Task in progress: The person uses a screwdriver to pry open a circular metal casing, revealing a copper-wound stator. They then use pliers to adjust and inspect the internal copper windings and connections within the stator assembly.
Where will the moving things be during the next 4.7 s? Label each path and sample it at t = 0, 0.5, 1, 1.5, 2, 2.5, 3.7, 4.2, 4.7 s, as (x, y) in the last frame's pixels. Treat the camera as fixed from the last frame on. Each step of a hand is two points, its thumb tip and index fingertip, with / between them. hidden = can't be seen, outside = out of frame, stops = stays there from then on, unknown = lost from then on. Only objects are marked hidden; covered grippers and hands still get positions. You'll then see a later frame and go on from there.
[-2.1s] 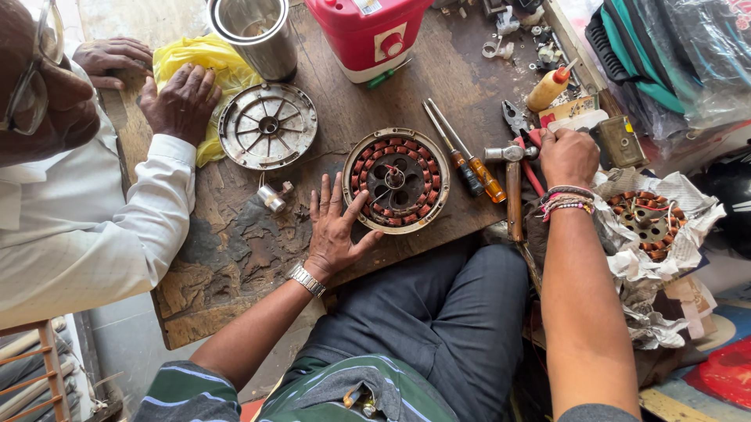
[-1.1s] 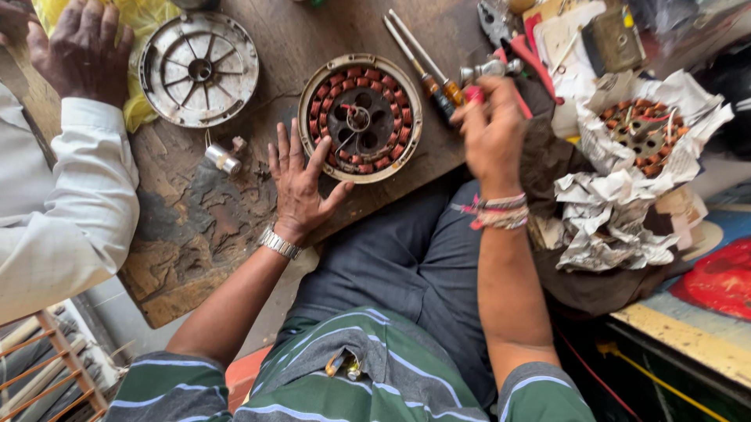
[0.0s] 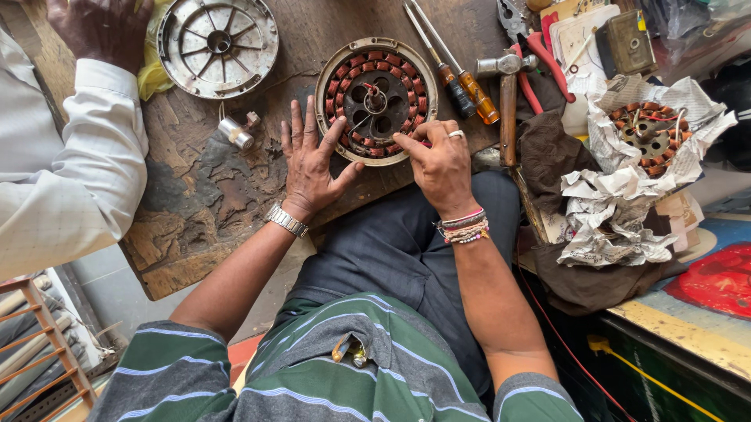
pink-handled utility knife: (420, 142) (418, 142) (407, 146) (403, 149) (402, 149) (396, 150) (397, 145) (403, 149) (403, 150)
left hand: (362, 165)/(343, 117) (361, 165)/(344, 117) (359, 147)/(343, 111) (354, 137)/(344, 103) stops
right hand: (412, 153)/(396, 135) (410, 152)/(392, 137) (403, 156)/(385, 140) (397, 162)/(381, 139) (396, 160)/(379, 140) (393, 158)/(377, 141) (391, 157)/(378, 140) (402, 164)/(385, 146) (401, 163)/(384, 144)

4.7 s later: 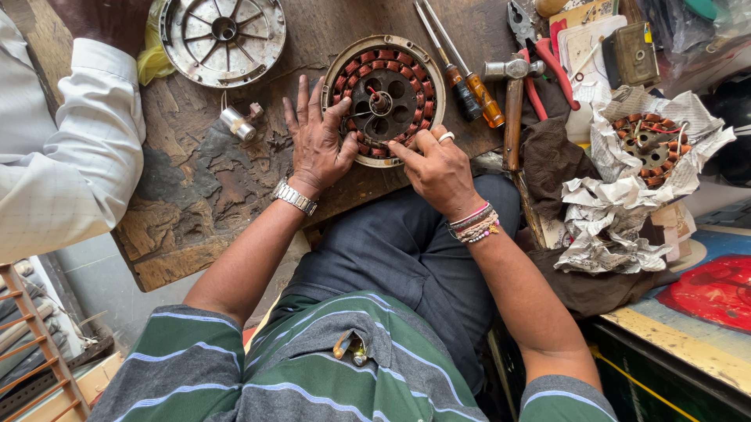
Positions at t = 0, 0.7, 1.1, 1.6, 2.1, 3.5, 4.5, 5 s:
pink-handled utility knife: (408, 149) (408, 147) (490, 121) (455, 135) (453, 136) (415, 154) (406, 143) (392, 142)
left hand: (354, 136)/(348, 102) (354, 136)/(349, 100) (365, 137)/(352, 98) (385, 168)/(374, 136) (386, 170)/(376, 142) (385, 172)/(328, 90) stops
right hand: (405, 162)/(390, 142) (407, 161)/(392, 143) (484, 133)/(502, 115) (451, 139)/(461, 113) (447, 138)/(456, 115) (404, 160)/(392, 142) (408, 155)/(397, 137) (401, 152)/(398, 140)

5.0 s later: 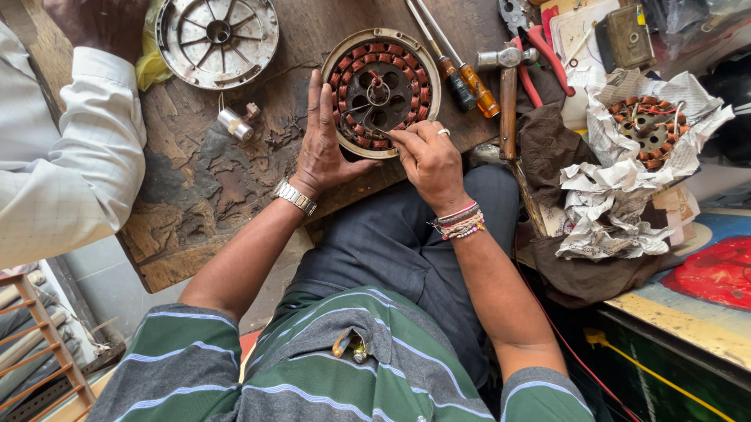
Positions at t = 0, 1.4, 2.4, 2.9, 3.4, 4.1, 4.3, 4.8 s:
pink-handled utility knife: (387, 135) (382, 135) (441, 140) stops
left hand: (381, 165)/(324, 84) (381, 163)/(327, 84) (385, 158)/(359, 115) (374, 139)/(376, 119) (378, 133)/(383, 127) (385, 129)/(381, 124) (384, 130)/(380, 125) (384, 115)/(377, 117)
right hand: (397, 144)/(393, 132) (393, 143)/(387, 132) (413, 133)/(438, 104) (414, 132)/(438, 103) (415, 131)/(437, 102) stops

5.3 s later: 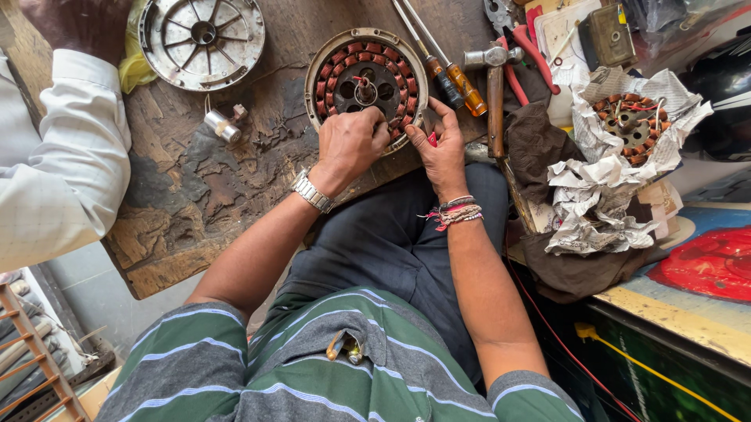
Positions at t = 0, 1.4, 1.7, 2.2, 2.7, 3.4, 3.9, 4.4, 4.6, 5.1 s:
left hand: (385, 123)/(380, 124) (368, 114)/(365, 114) (321, 101)/(308, 107) (381, 133)/(375, 135) (385, 131)/(381, 131) (375, 137)/(374, 133) (296, 113)/(285, 126) (385, 141)/(388, 131) (379, 138)/(378, 132) (377, 132)/(372, 127)

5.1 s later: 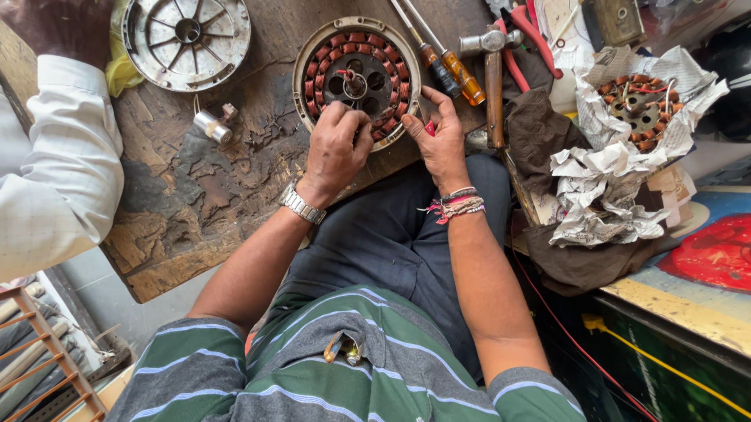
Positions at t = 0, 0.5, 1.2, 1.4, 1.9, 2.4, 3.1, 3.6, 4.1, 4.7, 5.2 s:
left hand: (369, 127)/(364, 122) (370, 122)/(368, 117) (350, 110)/(347, 106) (349, 108)/(345, 102) (345, 97)/(341, 96) (373, 128)/(376, 116) (366, 112)/(366, 104) (349, 115)/(345, 106) (363, 120)/(362, 113) (368, 125)/(371, 120) (394, 207)/(393, 195)
right hand: (403, 118)/(418, 88) (403, 117)/(418, 87) (404, 118)/(419, 90) (404, 118)/(420, 90) (405, 116)/(418, 89) (404, 117)/(417, 90) (404, 117)/(417, 90) (405, 117)/(417, 90) (404, 116)/(418, 91) (404, 118)/(417, 91) (425, 120)/(455, 87)

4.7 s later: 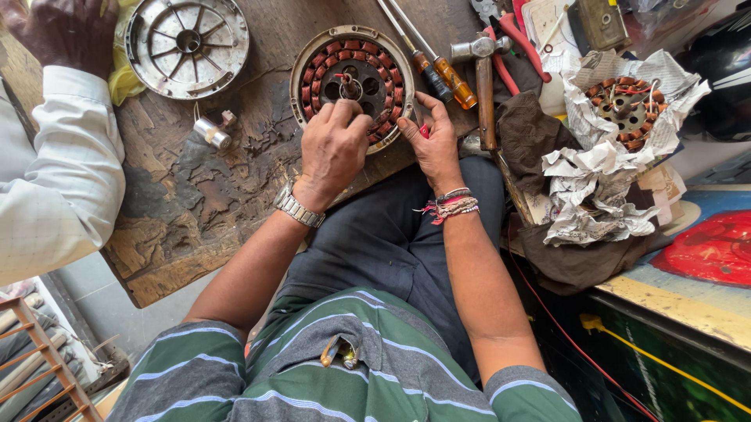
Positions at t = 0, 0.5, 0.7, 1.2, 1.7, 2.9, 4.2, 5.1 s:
pink-handled utility knife: (424, 129) (429, 120) (411, 120) stops
left hand: (363, 128)/(366, 123) (390, 207)/(388, 196) (396, 284)/(410, 263) (375, 259)/(378, 254) (361, 148)/(361, 141) (365, 128)/(361, 120) (341, 130)/(334, 128) (375, 117)/(372, 112)
right hand: (398, 121)/(411, 95) (419, 124)/(448, 91) (418, 129)/(429, 93) (375, 131)/(370, 123) (390, 121)/(393, 115) (372, 128)/(372, 122) (400, 117)/(403, 114) (382, 117)/(380, 102)

